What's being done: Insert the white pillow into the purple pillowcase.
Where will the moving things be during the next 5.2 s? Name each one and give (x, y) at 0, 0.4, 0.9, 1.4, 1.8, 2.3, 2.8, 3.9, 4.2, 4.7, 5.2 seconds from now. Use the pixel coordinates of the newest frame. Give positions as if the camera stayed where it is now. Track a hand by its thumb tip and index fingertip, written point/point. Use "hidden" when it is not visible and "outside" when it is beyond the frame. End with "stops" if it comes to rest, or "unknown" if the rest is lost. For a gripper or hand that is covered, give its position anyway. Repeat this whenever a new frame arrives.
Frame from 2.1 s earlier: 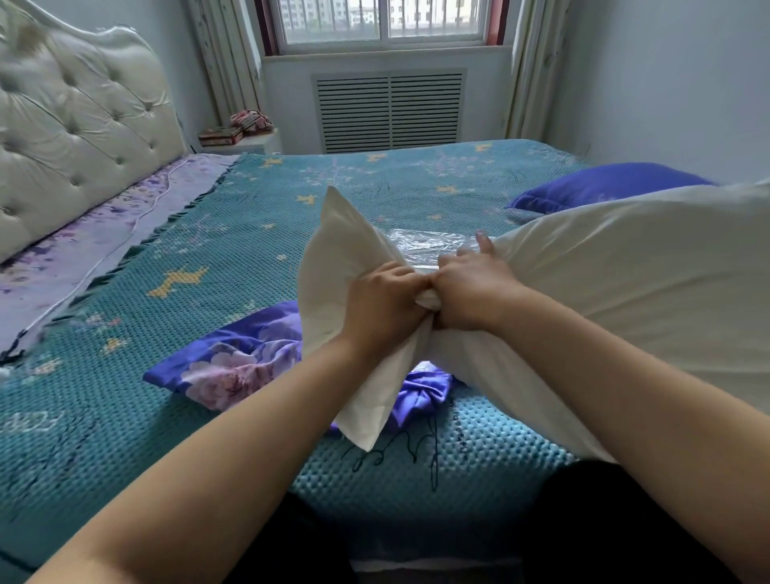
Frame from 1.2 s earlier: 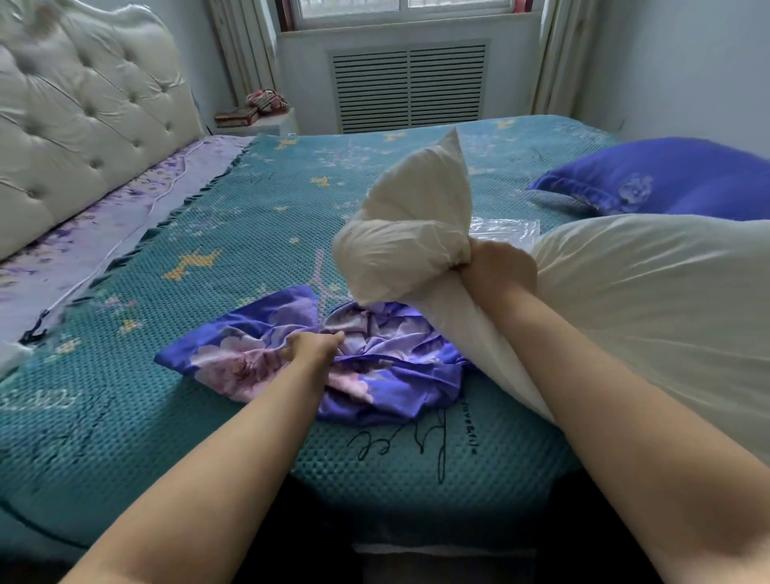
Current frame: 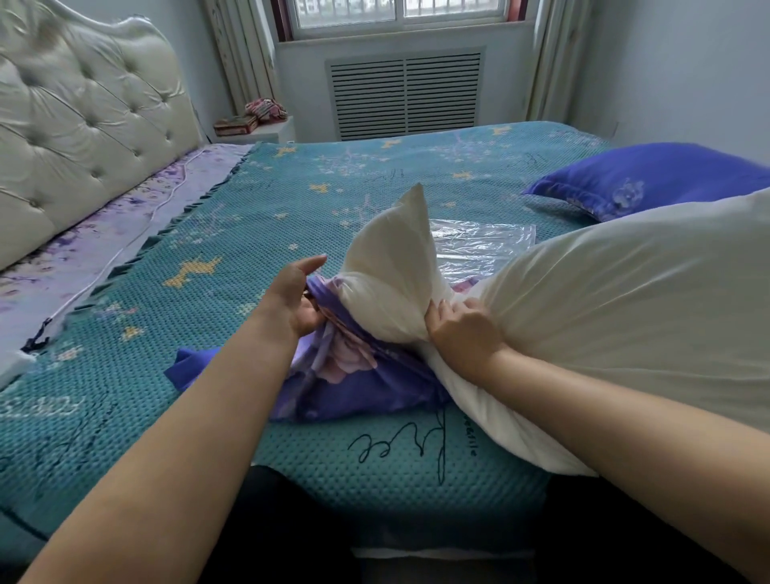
white pillow: (614, 319) (602, 325) (612, 310) (608, 335) (603, 335) (603, 339) (559, 351) (541, 356) (520, 347) (529, 337) (537, 346)
purple floral pillowcase: (337, 367) (326, 366) (335, 367) (321, 409) (312, 432) (300, 416) (284, 421) (268, 341) (262, 339) (290, 344) (310, 349)
left hand: (331, 260)/(351, 277) (372, 293)/(360, 286) (336, 279)/(338, 269) (305, 290)/(299, 293) (319, 302)/(314, 312) (358, 229)/(363, 237) (357, 239)/(362, 267) (368, 313)/(365, 291) (304, 335)/(297, 325) (347, 346)/(331, 350) (373, 373)/(378, 354)
right hand: (452, 317)/(446, 317) (425, 309)/(453, 274) (417, 297)/(399, 264) (415, 371)/(369, 342) (403, 398)/(364, 357) (383, 408)/(326, 351) (356, 347)/(349, 280) (398, 285)/(413, 277) (368, 363)/(394, 319) (395, 339)/(402, 332) (387, 345)/(383, 364)

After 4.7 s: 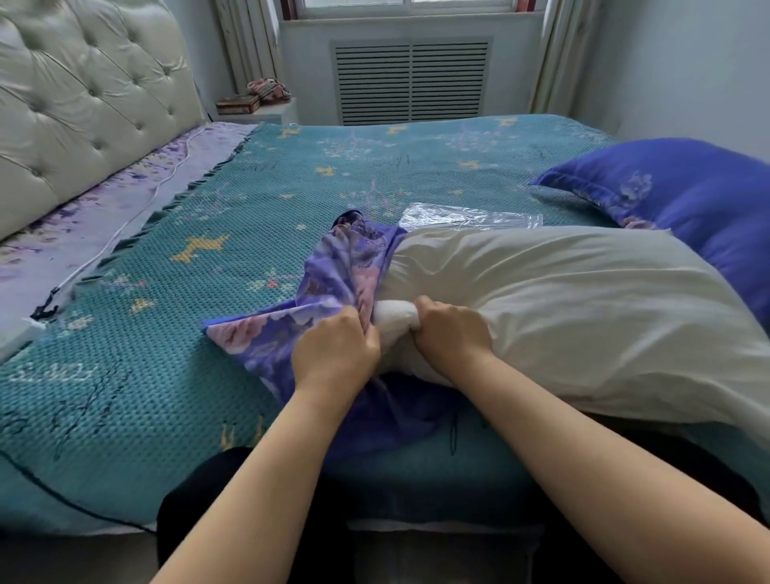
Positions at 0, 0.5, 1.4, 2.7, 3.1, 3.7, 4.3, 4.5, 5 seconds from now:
white pillow: (547, 313) (558, 320) (556, 324) (615, 175) (444, 193) (433, 227) (455, 219) (455, 219) (466, 182)
purple floral pillowcase: (325, 307) (341, 311) (361, 319) (465, 286) (475, 321) (475, 369) (467, 378) (470, 378) (461, 354)
left hand: (371, 317)/(355, 321) (396, 343)/(399, 326) (399, 424)/(371, 346) (411, 184)/(411, 181) (352, 322)/(362, 330) (450, 308)/(415, 248) (414, 240)/(397, 241) (427, 286)/(408, 279) (357, 187)/(374, 185)
right hand: (415, 313)/(420, 307) (409, 317)/(404, 336) (465, 344)/(461, 361) unknown

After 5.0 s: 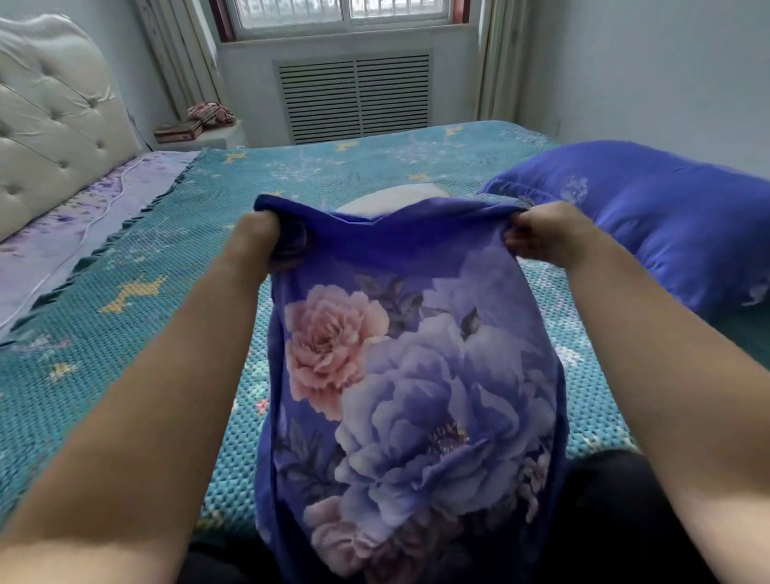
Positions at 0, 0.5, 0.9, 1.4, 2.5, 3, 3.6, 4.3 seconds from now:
white pillow: (395, 211) (391, 236) (394, 259) (359, 231) (364, 249) stops
purple floral pillowcase: (411, 391) (426, 400) (410, 363) (394, 378) (405, 399) stops
left hand: (281, 225)/(299, 221) (315, 305)/(280, 314) (328, 262)/(323, 257) (312, 320)/(291, 312) (325, 390)/(307, 382) (333, 395)/(318, 390) (333, 392)/(321, 388) (310, 365)/(304, 365)
right hand: (506, 217)/(503, 222) (478, 283)/(529, 287) (447, 233)/(458, 213) (470, 300)/(482, 323) (491, 351)/(505, 331) (487, 356)/(495, 349) (502, 345)/(501, 338) (492, 318)/(492, 323)

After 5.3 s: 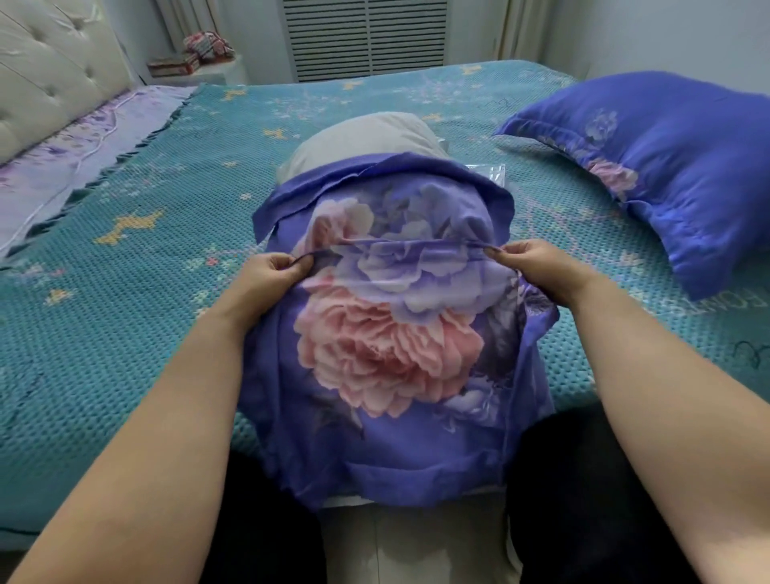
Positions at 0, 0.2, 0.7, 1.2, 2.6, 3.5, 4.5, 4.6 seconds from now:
white pillow: (371, 163) (370, 161) (370, 140) (369, 151) (372, 162) (374, 177) (381, 171) (379, 170)
purple floral pillowcase: (395, 319) (390, 324) (390, 308) (397, 326) (399, 322) (401, 340) (388, 311) (386, 310)
left hand: (313, 257)/(306, 282) (296, 309)/(275, 323) (295, 288)/(308, 288) (303, 288)/(287, 306) (318, 254)/(331, 259) (291, 329)/(268, 335) (278, 272)/(281, 300) (273, 270)/(281, 294)
right hand: (475, 246)/(491, 275) (492, 264)/(521, 292) (478, 249)/(465, 242) (501, 267)/(511, 271) (458, 247)/(455, 253) (503, 293)/(522, 296) (480, 270)/(474, 262) (489, 248)/(481, 252)

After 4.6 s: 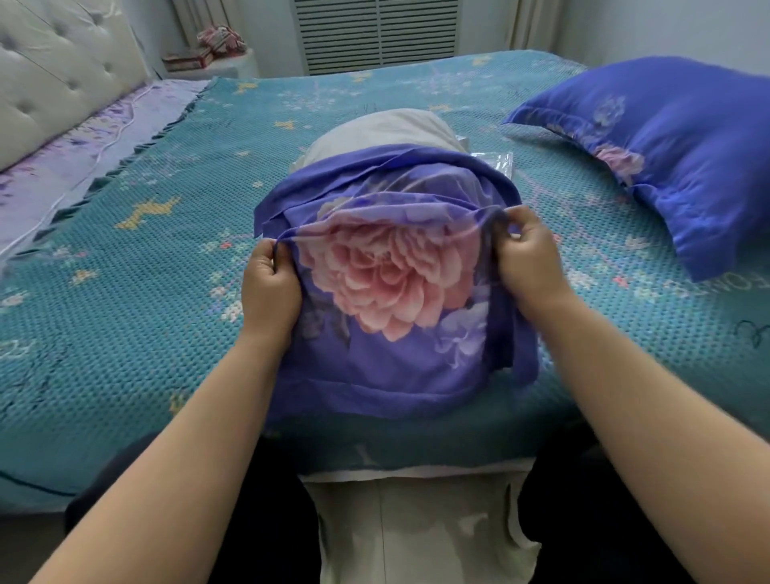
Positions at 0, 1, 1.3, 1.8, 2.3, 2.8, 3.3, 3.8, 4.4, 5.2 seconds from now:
white pillow: (385, 147) (384, 154) (387, 156) (413, 176) (404, 171) (373, 184) (378, 174) (396, 183) stops
purple floral pillowcase: (391, 283) (395, 285) (398, 290) (419, 237) (392, 290) (380, 293) (409, 281) (418, 297) (426, 300) (416, 301)
left hand: (285, 245)/(292, 266) (317, 260)/(331, 279) (319, 273)/(298, 282) (339, 212)/(391, 230) (284, 221)/(353, 257) (295, 274)/(284, 242) (313, 300)/(310, 271) (327, 275)/(317, 255) (348, 268)/(346, 264) (368, 281)/(358, 278)
right hand: (491, 224)/(483, 227) (473, 250)/(471, 265) (477, 256)/(489, 289) (457, 168)/(448, 175) (321, 244)/(324, 232) (437, 233)/(475, 256) (479, 233)/(474, 209) (495, 276)/(513, 267) (493, 317)/(518, 293) (515, 211)/(515, 219)

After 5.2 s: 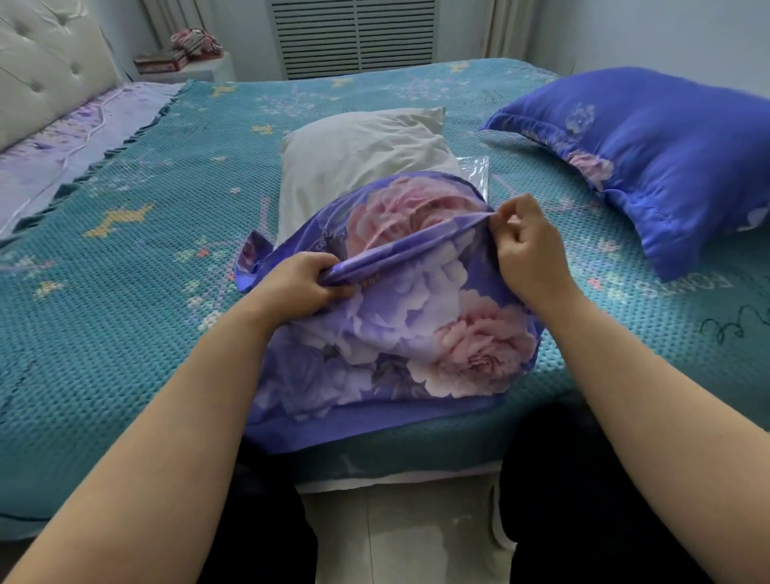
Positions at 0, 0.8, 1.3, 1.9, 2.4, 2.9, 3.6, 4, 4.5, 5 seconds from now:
white pillow: (373, 187) (367, 175) (373, 183) (378, 195) (376, 192) (383, 198) (394, 197) (396, 202) (392, 202) (393, 207)
purple floral pillowcase: (397, 307) (387, 291) (390, 298) (405, 301) (409, 299) (399, 310) (406, 304) (404, 319) (395, 318) (394, 326)
left hand: (349, 288)/(338, 285) (309, 260)/(318, 276) (298, 247)/(300, 246) (350, 241)/(333, 268) (347, 239)/(343, 264) (318, 263)/(305, 272) (333, 247)/(329, 277) (333, 245)/(329, 265) (362, 252)/(356, 240) (362, 309)/(356, 262)
right hand: (491, 218)/(491, 225) (448, 245)/(427, 235) (475, 254)/(479, 243) (468, 241)/(482, 256) (448, 220)/(447, 237) (499, 278)/(512, 287) (478, 213)/(469, 249) (417, 258)/(435, 248) (439, 235)/(452, 220) (427, 296)/(475, 237)

